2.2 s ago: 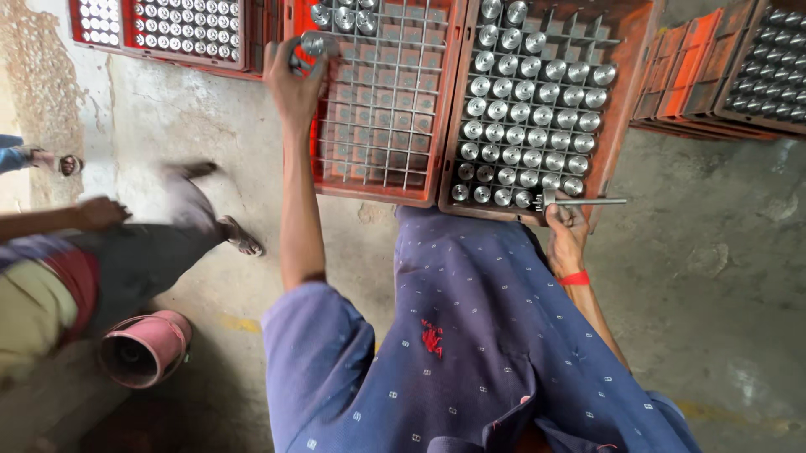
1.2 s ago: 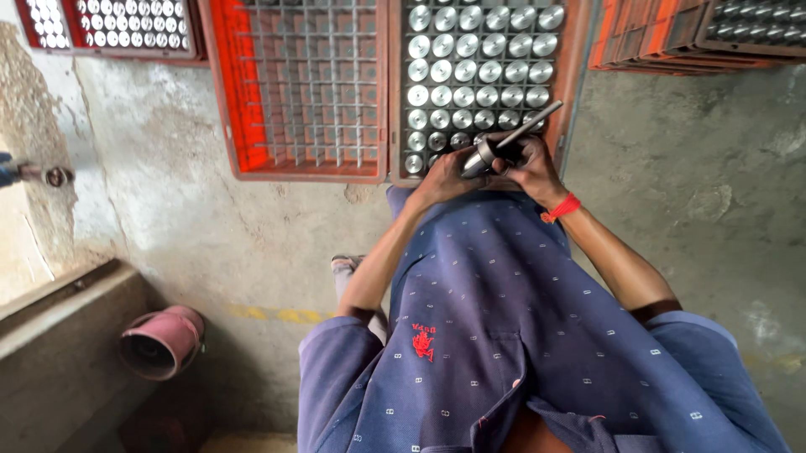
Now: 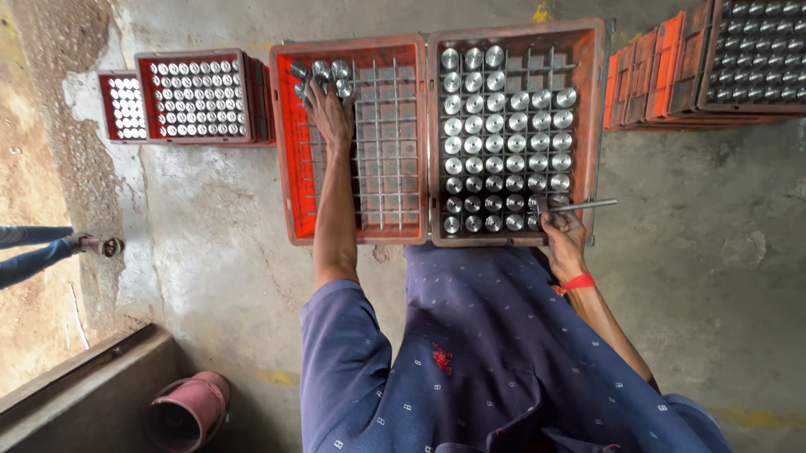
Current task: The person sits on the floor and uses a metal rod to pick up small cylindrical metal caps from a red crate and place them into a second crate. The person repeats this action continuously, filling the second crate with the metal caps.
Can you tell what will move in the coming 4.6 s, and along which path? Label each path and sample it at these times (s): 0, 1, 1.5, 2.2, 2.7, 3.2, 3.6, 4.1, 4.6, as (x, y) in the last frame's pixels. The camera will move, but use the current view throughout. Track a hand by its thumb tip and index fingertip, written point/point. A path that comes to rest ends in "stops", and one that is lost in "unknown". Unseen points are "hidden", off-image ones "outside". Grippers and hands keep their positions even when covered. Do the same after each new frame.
metal gauge tool with long rod handle: (569, 206) (531, 205) (613, 182) (590, 218) (573, 225) (529, 187) (546, 196) (603, 205) (586, 211)
shiny metal cylinder: (344, 88) (497, 230) (498, 99) (518, 85) stops
shiny metal cylinder: (340, 68) (340, 68) (340, 68) (340, 68) (326, 99) (483, 216) (505, 225) (503, 66) (516, 61)
left hand: (359, 87)/(336, 69) (510, 241)/(500, 218) (504, 106)/(492, 75) (353, 77)/(321, 51) (349, 100)/(325, 82) (492, 223)/(481, 204) (519, 239)/(507, 212) (497, 74)/(510, 41) (335, 93)/(308, 72)
right hand: (539, 216)/(548, 202) (513, 240)/(508, 208) (578, 196)/(586, 177) (563, 228)/(570, 214) (546, 232)/(552, 218) (502, 216)/(505, 193) (524, 223)/(522, 202) (569, 218)/(577, 202) (555, 220)/(561, 207)

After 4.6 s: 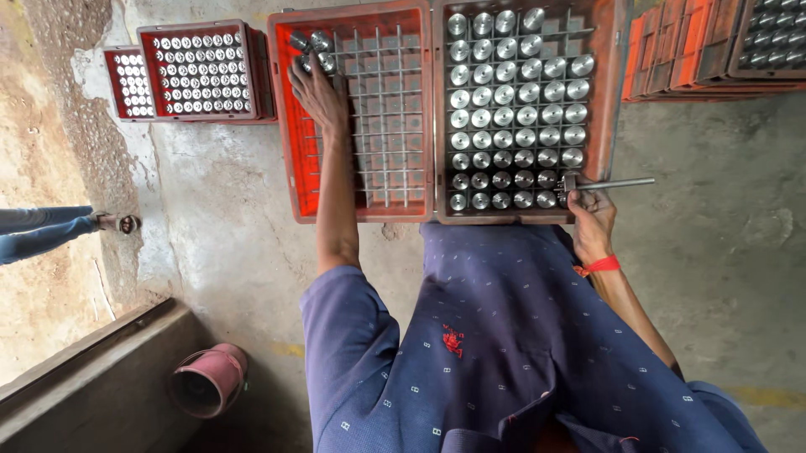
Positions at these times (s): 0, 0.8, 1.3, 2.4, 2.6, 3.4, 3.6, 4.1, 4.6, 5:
metal gauge tool with long rod handle: (602, 185) (544, 162) (554, 174) (634, 181) (629, 188) (567, 165) (559, 158) (587, 171) (627, 185) (615, 197)
shiny metal cylinder: (325, 62) (465, 176) (516, 197) (557, 47) stops
shiny metal cylinder: (305, 64) (305, 64) (305, 64) (305, 64) (305, 66) (418, 140) (497, 189) (524, 197) (544, 30) (559, 20)
left hand: (339, 62)/(311, 38) (477, 182)/(474, 173) (524, 209)/(514, 189) (468, 59)/(463, 47) (339, 57)/(310, 34) (442, 142)/(441, 140) (510, 196)/(507, 179) (538, 212)/(528, 178) (543, 36)/(551, 1) (363, 46)/(335, 26)
right hand: (568, 195)/(576, 181) (517, 190)/(520, 168) (530, 203)/(531, 175) (596, 192)/(605, 175) (597, 196)/(604, 179) (536, 190)/(540, 168) (530, 183)/(533, 162) (560, 192)/(562, 171) (593, 191)/(601, 181) (582, 205)/(591, 191)

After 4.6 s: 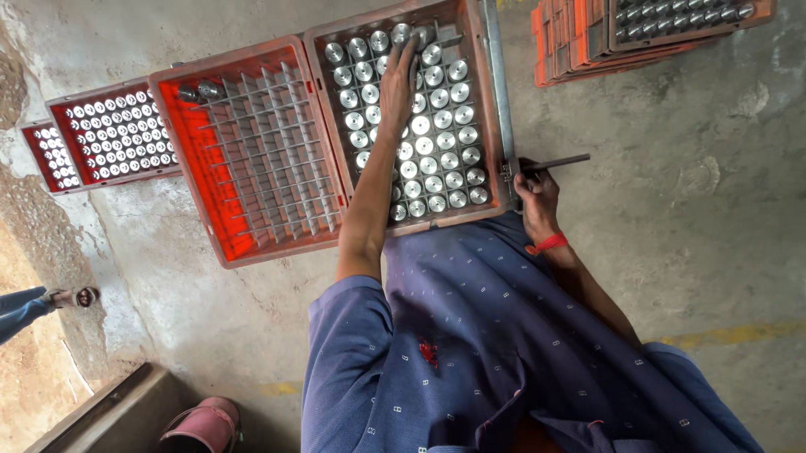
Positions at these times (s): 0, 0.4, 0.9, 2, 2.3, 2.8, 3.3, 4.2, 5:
metal gauge tool with long rod handle: (544, 165) (537, 178) (530, 187) (490, 165) (576, 143) (555, 171) (536, 190) (464, 180) (574, 132)
shiny metal cylinder: (210, 91) (210, 91) (207, 89) (455, 199) (435, 81) (447, 44) stops
shiny metal cylinder: (188, 93) (188, 93) (188, 93) (188, 93) (188, 93) (188, 93) (199, 89) (432, 217) (436, 102)
small dark grey pin tool: hidden (257, 106) hidden hidden hidden (312, 97) hidden hidden hidden
left hand: (422, 44)/(420, 11) (259, 81)/(225, 67) (226, 74)/(192, 66) (470, 213)/(459, 182) (454, 84)/(430, 50) (321, 84)/(292, 57) (214, 77)/(183, 68) (453, 225)/(442, 205) (459, 95)/(433, 65)
right hand: (515, 177)/(520, 166) (510, 191)/(516, 176) (503, 200)/(510, 182) (476, 190)/(471, 170) (543, 155)/(553, 139) (528, 188)/(532, 172) (511, 201)/(515, 186) (447, 212)/(441, 184) (544, 145)/(550, 128)

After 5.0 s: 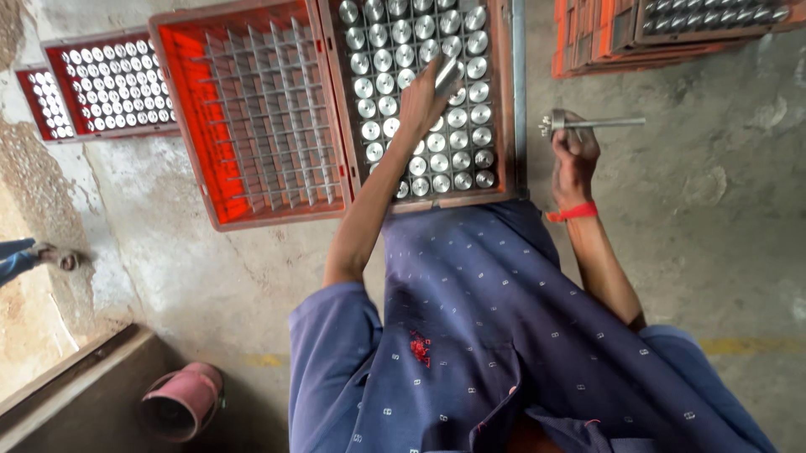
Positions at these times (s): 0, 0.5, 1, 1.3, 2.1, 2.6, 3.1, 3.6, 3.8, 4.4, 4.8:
metal gauge tool with long rod handle: (587, 122) (535, 154) (427, 183) (466, 156) (477, 137) (463, 125) (448, 125) (447, 129) (444, 132) (445, 137) (449, 137)
shiny metal cylinder: (447, 76) outside stops
small dark grey pin tool: hidden (420, 84) (347, 172) (356, 166) (369, 153) (339, 145) (333, 140) (328, 136) (330, 139) (333, 145) (339, 144)
left hand: (472, 72)/(447, 37) (435, 65)/(430, 47) (346, 158)/(339, 151) (361, 153)/(350, 147) (379, 137)/(362, 140) (330, 126)/(331, 130) (309, 121)/(264, 127) (325, 122)/(321, 127) (324, 123)/(325, 130) (329, 128)/(328, 135) (334, 128)/(335, 140)
right hand: (554, 133)/(562, 116) (522, 169)/(511, 166) (404, 192)/(422, 188) (453, 151)/(455, 149) (462, 126)/(465, 128) (442, 109)/(449, 117) (429, 109)/(434, 113) (430, 114)/(431, 111) (427, 123)/(429, 116) (431, 131)/(432, 124) (435, 135)/(434, 124)

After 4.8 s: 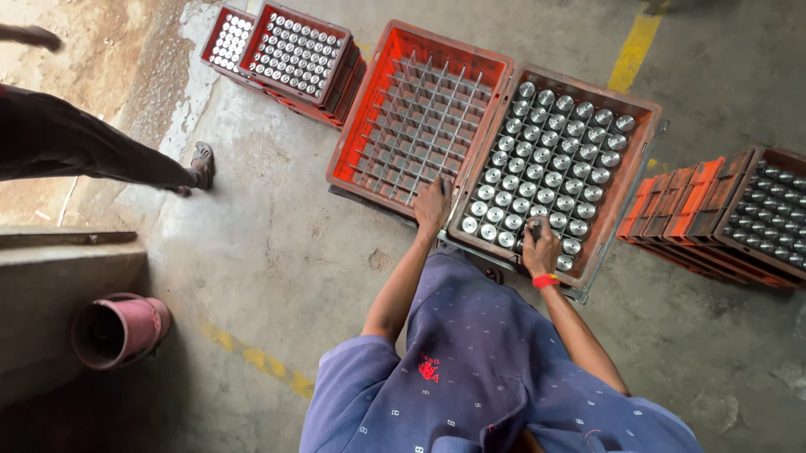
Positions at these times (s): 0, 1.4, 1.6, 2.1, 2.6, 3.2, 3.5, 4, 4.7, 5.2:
metal gauge tool with long rod handle: (536, 230) (549, 248) (549, 248) (548, 249) (549, 250) (552, 247) (553, 247) (553, 250) (547, 249) (545, 250)
small dark grey pin tool: (445, 186) hidden hidden hidden hidden hidden hidden (449, 219) (443, 221) (441, 222)
left hand: (451, 173)/(442, 182) (470, 202)/(451, 170) (469, 204)/(454, 172) (465, 208)/(451, 175) (473, 214)/(469, 188) (477, 211)/(473, 185) (476, 208)/(463, 174) (464, 211)/(453, 218) (457, 213)/(445, 218) (455, 215)/(444, 219)
right hand: (525, 222)/(530, 214) (545, 233)/(547, 231) (546, 235)/(547, 233) (547, 236)/(547, 234) (546, 238)/(547, 235) (547, 237)/(549, 232) (549, 233)/(550, 230) (550, 232)/(552, 230) (545, 236)/(545, 234) (542, 237)/(544, 235)

